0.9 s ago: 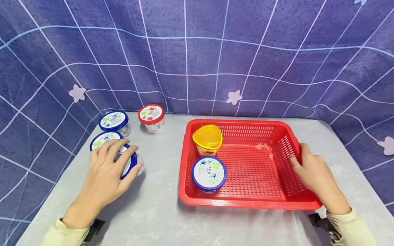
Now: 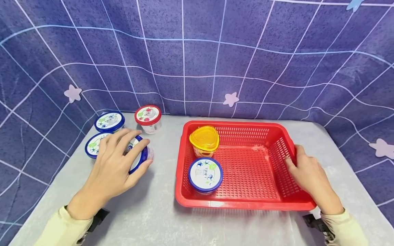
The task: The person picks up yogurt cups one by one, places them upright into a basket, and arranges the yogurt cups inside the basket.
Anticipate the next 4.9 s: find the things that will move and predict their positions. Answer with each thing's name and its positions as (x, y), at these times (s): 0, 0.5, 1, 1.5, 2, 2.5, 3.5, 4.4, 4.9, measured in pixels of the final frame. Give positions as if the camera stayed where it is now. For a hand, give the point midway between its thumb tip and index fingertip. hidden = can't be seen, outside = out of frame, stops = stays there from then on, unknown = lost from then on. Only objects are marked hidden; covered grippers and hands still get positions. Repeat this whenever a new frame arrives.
blue-lidded yogurt cup: (135, 154) (140, 148) (150, 142) (164, 135) (183, 131) (201, 131) (227, 132) (244, 133) (245, 136)
left hand: (146, 150) (151, 144) (161, 139) (177, 134) (194, 131) (213, 132) (237, 134) (256, 142) (256, 145)

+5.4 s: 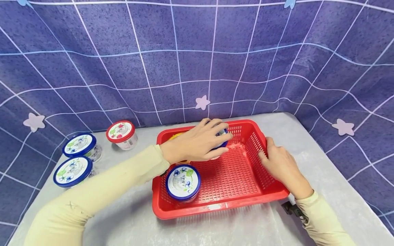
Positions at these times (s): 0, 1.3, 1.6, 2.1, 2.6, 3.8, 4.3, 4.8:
blue-lidded yogurt cup: (215, 138) (213, 147) stops
left hand: (226, 144) (224, 151) (224, 153) (222, 150) (214, 142) (193, 149) (189, 152) (185, 155)

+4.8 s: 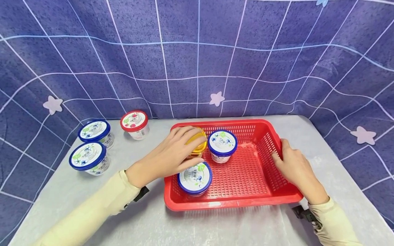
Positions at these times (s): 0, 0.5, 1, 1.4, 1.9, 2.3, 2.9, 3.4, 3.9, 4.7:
left hand: (201, 150) (194, 151) (185, 157) (179, 159) (168, 158) (157, 159) (138, 155) (122, 149) (108, 147) (99, 148)

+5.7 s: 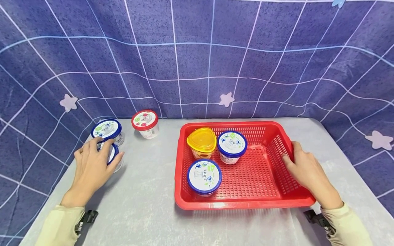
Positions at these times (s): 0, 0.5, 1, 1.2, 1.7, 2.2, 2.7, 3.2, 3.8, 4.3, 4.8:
blue-lidded yogurt cup: (102, 154) (107, 153) (114, 152) (117, 152) (123, 152) (131, 153) (131, 151) (136, 149) (145, 151) (150, 150) (163, 149)
left hand: (114, 147) (118, 147) (123, 145) (126, 146) (132, 147) (140, 148) (140, 148) (148, 146) (158, 149) (162, 148) (174, 148)

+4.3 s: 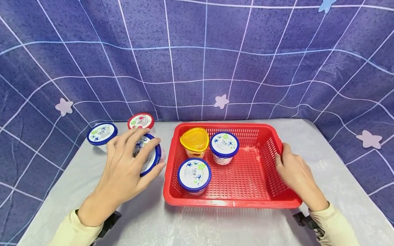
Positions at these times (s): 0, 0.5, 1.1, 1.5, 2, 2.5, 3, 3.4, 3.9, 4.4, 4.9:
blue-lidded yogurt cup: (145, 154) (156, 153) (172, 153) (181, 153) (195, 156) (208, 158) (216, 161) (223, 166) (227, 171) (228, 174) (229, 176)
left hand: (157, 151) (169, 152) (187, 154) (195, 155) (211, 159) (223, 163) (231, 170) (238, 176) (242, 185) (243, 186) (242, 189)

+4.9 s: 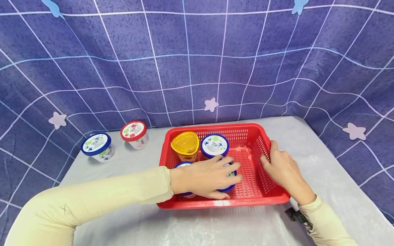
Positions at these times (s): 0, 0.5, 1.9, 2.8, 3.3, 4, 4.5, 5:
left hand: (231, 188) (231, 188) (191, 168) (159, 154) (150, 153) (139, 149) (132, 149) (124, 145)

